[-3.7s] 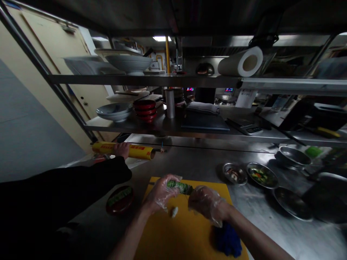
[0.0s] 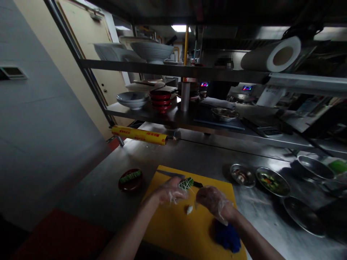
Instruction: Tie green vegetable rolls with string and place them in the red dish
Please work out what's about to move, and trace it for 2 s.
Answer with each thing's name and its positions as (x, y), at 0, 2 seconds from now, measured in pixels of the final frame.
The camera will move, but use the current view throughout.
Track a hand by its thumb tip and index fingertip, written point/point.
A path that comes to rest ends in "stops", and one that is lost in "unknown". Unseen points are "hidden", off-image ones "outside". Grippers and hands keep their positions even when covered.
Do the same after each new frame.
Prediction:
green vegetable roll: (185, 184) (175, 187)
left hand: (186, 197)/(187, 186) (179, 178)/(180, 185)

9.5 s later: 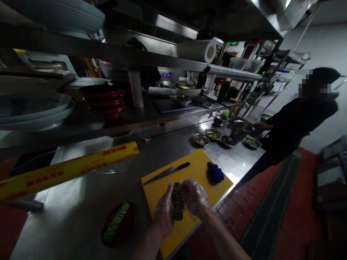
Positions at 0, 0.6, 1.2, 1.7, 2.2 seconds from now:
green vegetable roll: (177, 202) (179, 203) (179, 202) (181, 205) (181, 209)
left hand: (173, 184)/(179, 185) (179, 189)/(178, 186) (181, 189)/(181, 189) (184, 191)/(182, 193) (185, 192)/(184, 195)

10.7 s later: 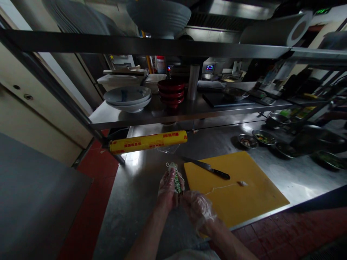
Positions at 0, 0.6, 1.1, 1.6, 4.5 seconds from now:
green vegetable roll: hidden (179, 179) (182, 175) (182, 181) (187, 180)

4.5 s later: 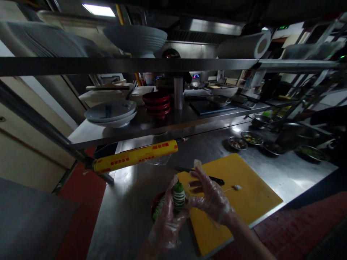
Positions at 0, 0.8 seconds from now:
left hand: (189, 208)/(177, 182) (183, 202)/(182, 184)
right hand: (193, 203)/(199, 169) (188, 202)/(188, 190)

